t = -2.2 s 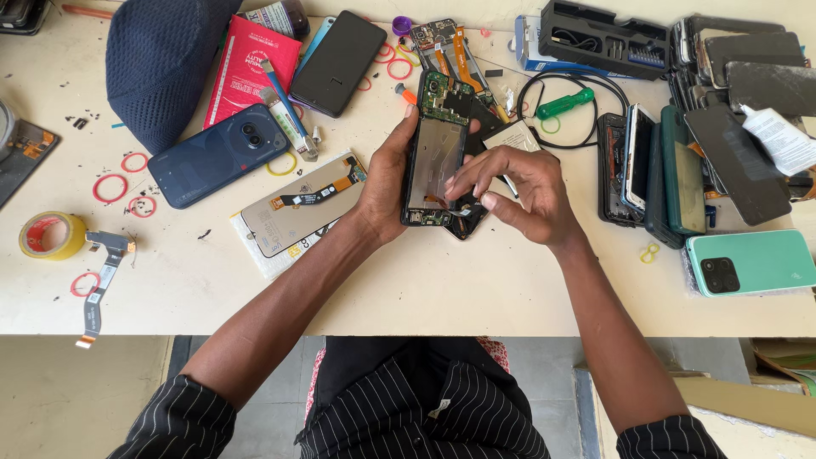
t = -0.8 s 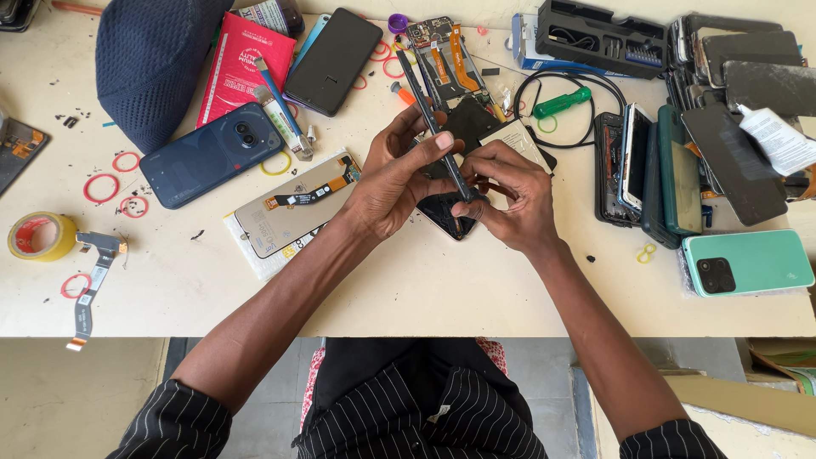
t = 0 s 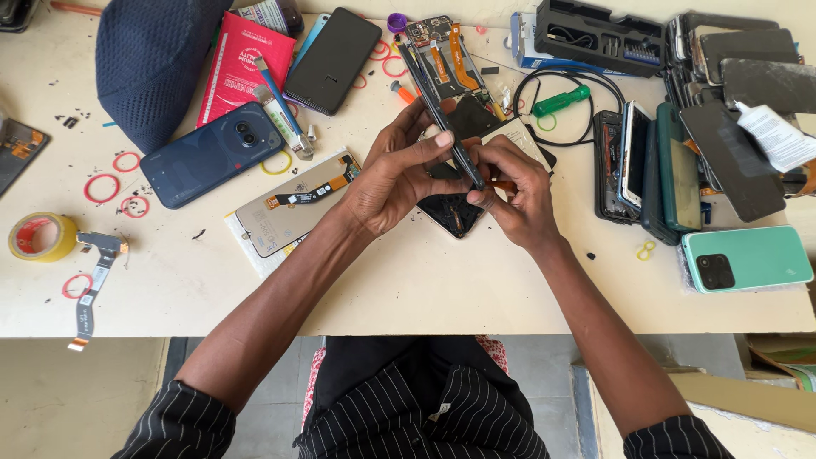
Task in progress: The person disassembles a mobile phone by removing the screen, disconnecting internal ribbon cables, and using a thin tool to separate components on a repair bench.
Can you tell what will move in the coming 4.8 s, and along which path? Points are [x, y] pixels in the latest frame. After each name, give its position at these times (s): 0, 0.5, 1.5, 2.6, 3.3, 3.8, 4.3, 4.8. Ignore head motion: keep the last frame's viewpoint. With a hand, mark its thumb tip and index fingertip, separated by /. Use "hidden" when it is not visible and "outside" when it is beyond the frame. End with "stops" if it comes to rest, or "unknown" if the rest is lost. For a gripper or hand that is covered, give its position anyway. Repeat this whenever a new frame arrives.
black phone mid-frame: [442, 117] [443, 122] [457, 126] [434, 138] [422, 163] [425, 170] [436, 176] [460, 203]
cracked phone screen with orange ribbon: [437, 120] [437, 123] [451, 127] [434, 138] [422, 163] [425, 170] [436, 176] [460, 204]
left hand: [449, 137]/[453, 100] [447, 144]/[456, 102] [459, 181]/[421, 66] [419, 109]/[437, 82] [400, 103]/[452, 120] [408, 105]/[462, 133] [428, 110]/[475, 146] [434, 125]/[498, 172]
right hand: [463, 199]/[465, 161] [461, 203]/[467, 168] [469, 203]/[469, 168] [479, 192]/[488, 151] [468, 206]/[479, 196] [465, 215]/[478, 207] [474, 193]/[489, 189] [506, 148]/[519, 159]

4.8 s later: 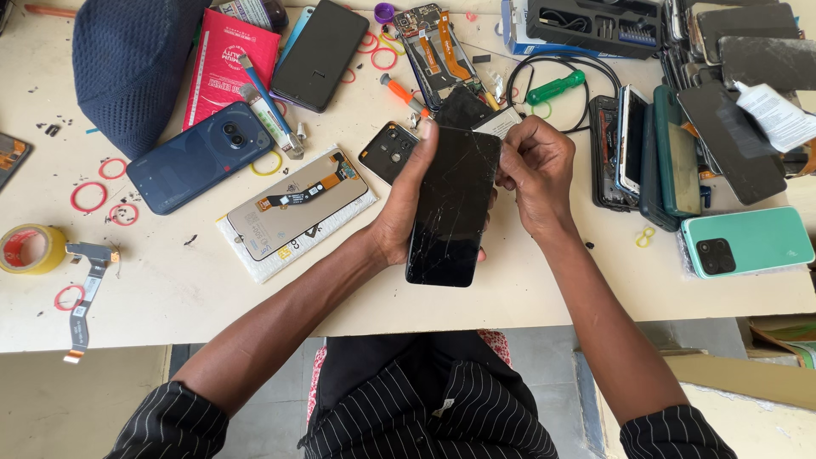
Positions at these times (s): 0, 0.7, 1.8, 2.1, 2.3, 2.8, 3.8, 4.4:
black phone mid-frame: [453, 204] [443, 203] [423, 178] [420, 176] [418, 175] [429, 182] [416, 171] [410, 169]
cracked phone screen with orange ribbon: [453, 205] [454, 208] [502, 230] [500, 254] [502, 252] [485, 239] [591, 170] [626, 249]
left hand: [421, 127]/[490, 171] [408, 128]/[471, 147] [357, 114]/[461, 118] [350, 117]/[457, 113] [347, 121]/[456, 112] [370, 129]/[466, 131] [350, 103]/[454, 110] [339, 102]/[448, 108]
right hand: [497, 146]/[511, 155] [477, 189]/[511, 146] [526, 237]/[530, 214] [533, 237]/[539, 236] [534, 243]/[540, 235] [508, 229]/[517, 211] [612, 132]/[602, 140] [617, 183]/[609, 198]

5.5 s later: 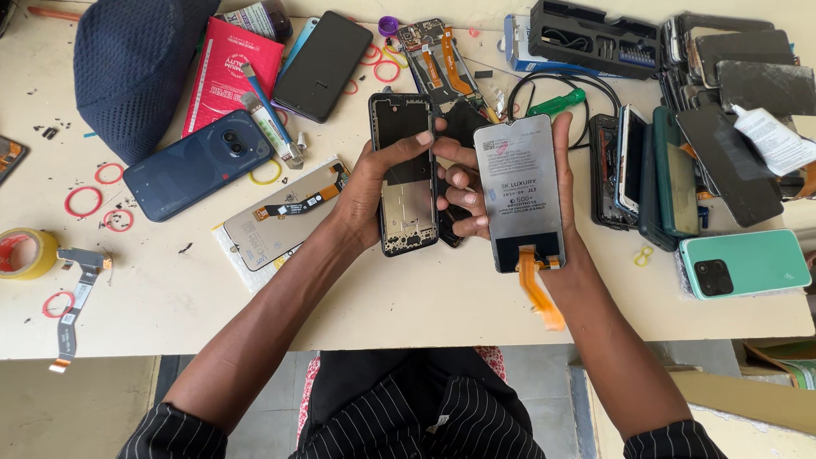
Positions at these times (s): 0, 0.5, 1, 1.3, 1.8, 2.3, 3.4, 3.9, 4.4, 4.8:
black phone mid-frame: [404, 175] [403, 172] [409, 178] [417, 184] [386, 171] [410, 213] [456, 268] [451, 278] [437, 247] [438, 236]
cracked phone screen with orange ribbon: [519, 194] [522, 194] [548, 173] [568, 178] [558, 171] stops
black phone back cover: [449, 223] [449, 223] [449, 223] [449, 223] [447, 197] [441, 173] [418, 169] stops
white-labelled phone battery: [502, 155] [502, 155] [502, 155] [502, 155] [502, 155] [502, 155] [529, 145] [532, 144] [524, 148] [523, 149]
flat black phone panel: [463, 124] [463, 124] [463, 124] [463, 124] [463, 124] [463, 124] [511, 105] [520, 100] [512, 104] [512, 103]
left hand: [425, 137]/[441, 129] [422, 131]/[441, 124] [414, 123]/[444, 131] [401, 112]/[444, 136] [319, 96]/[397, 100] [360, 142]/[403, 135] [475, 262]/[451, 221] [466, 296]/[457, 232] [464, 240]/[443, 215] [446, 203]/[453, 199]
right hand: [581, 117]/[437, 150] [579, 116]/[432, 145] [602, 98]/[536, 99] [539, 128]/[543, 109] [428, 235]/[448, 163] [443, 199]/[442, 139] [515, 144]/[522, 118] [520, 136]/[526, 116] [509, 147]/[515, 135] [507, 148]/[513, 136]

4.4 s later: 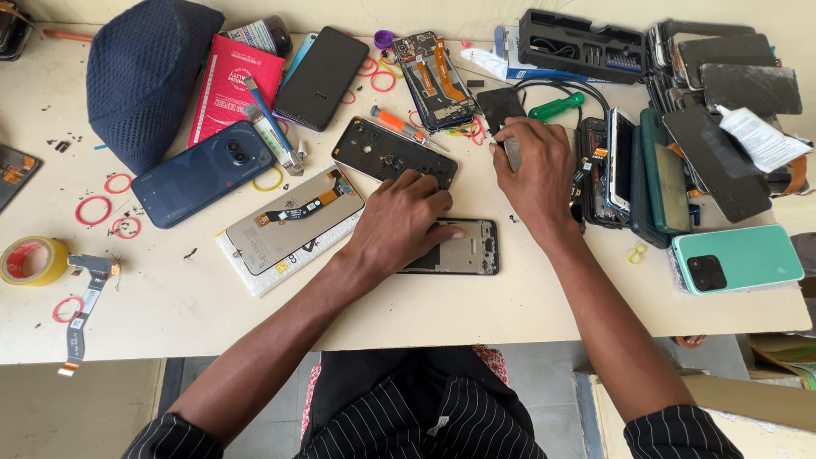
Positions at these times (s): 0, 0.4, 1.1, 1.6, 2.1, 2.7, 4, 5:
black phone mid-frame: [431, 246] [432, 236] [429, 247] [426, 250] [423, 249] [425, 247] [421, 234] [420, 222]
thin blue pry tool: [268, 115] [268, 115] [268, 115] [268, 115] [291, 125] [487, 92] [516, 129] [515, 128]
left hand: [457, 239]/[436, 215] [440, 204]/[446, 200] [436, 220]/[439, 216] [447, 224]/[451, 197] [436, 220]/[437, 206] [396, 152]/[401, 142] [443, 212]/[429, 190] [409, 178]/[420, 168]
right hand: [499, 150]/[504, 138] [497, 151]/[502, 139] [495, 149]/[497, 138] [316, 151]/[305, 140] [309, 120]/[298, 121] [502, 87]/[495, 80] [512, 118]/[504, 123] [502, 120]/[488, 130]

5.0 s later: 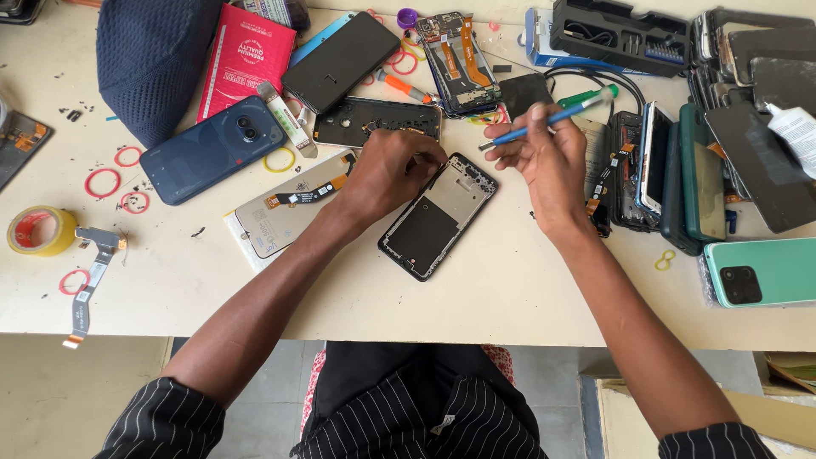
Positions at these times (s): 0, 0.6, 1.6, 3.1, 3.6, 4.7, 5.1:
black phone mid-frame: [437, 217] [451, 214] [461, 206] stops
thin blue pry tool: [546, 121] [516, 152] [493, 214] [486, 227] [486, 229] [488, 221] [498, 201]
left hand: [428, 170]/[441, 160] [444, 178]/[441, 160] [417, 244]/[451, 168] [418, 246]/[450, 164] [417, 249]/[449, 169] [419, 248]/[454, 168] [417, 247]/[449, 174]
right hand: [533, 112]/[517, 122] [479, 157]/[493, 150] [448, 221]/[459, 219] [446, 222]/[453, 216] [450, 217]/[456, 212] [448, 221]/[459, 216] [460, 198]/[469, 195]

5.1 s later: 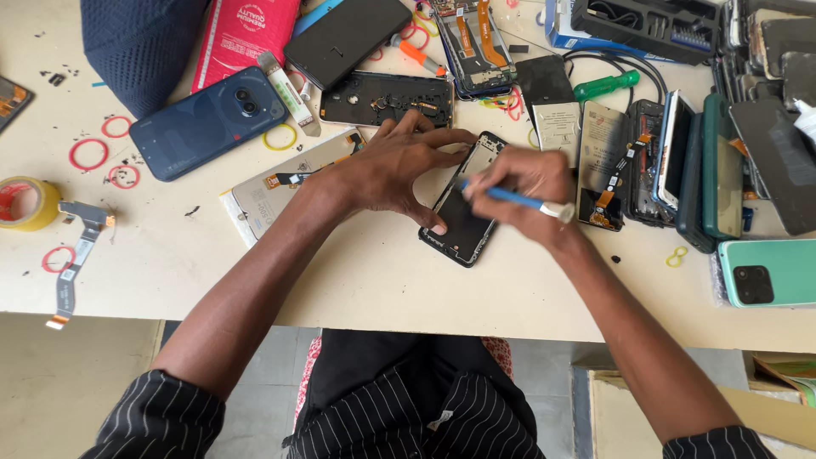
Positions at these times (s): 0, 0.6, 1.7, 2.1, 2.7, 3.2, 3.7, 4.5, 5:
black phone mid-frame: [472, 199] [468, 201] [473, 200] [472, 200] [471, 204] [445, 237] stops
thin blue pry tool: [514, 198] [512, 202] [532, 175] [528, 182] [538, 171] [541, 179] [559, 170] [546, 182] [535, 189]
left hand: [426, 242]/[462, 166] [428, 241]/[467, 153] [434, 237]/[452, 167] [433, 239]/[452, 171] [433, 239]/[454, 170] [468, 202]/[465, 147] [472, 190]/[460, 151] [448, 152]/[460, 136] [456, 195]/[459, 186]
right hand: [473, 192]/[483, 190] [471, 192]/[481, 188] [485, 171]/[493, 167] [492, 162]/[497, 159] [496, 157]/[502, 155] [491, 165]/[499, 159] [520, 158]/[525, 155] [501, 173]/[509, 164] [494, 184]/[500, 173]

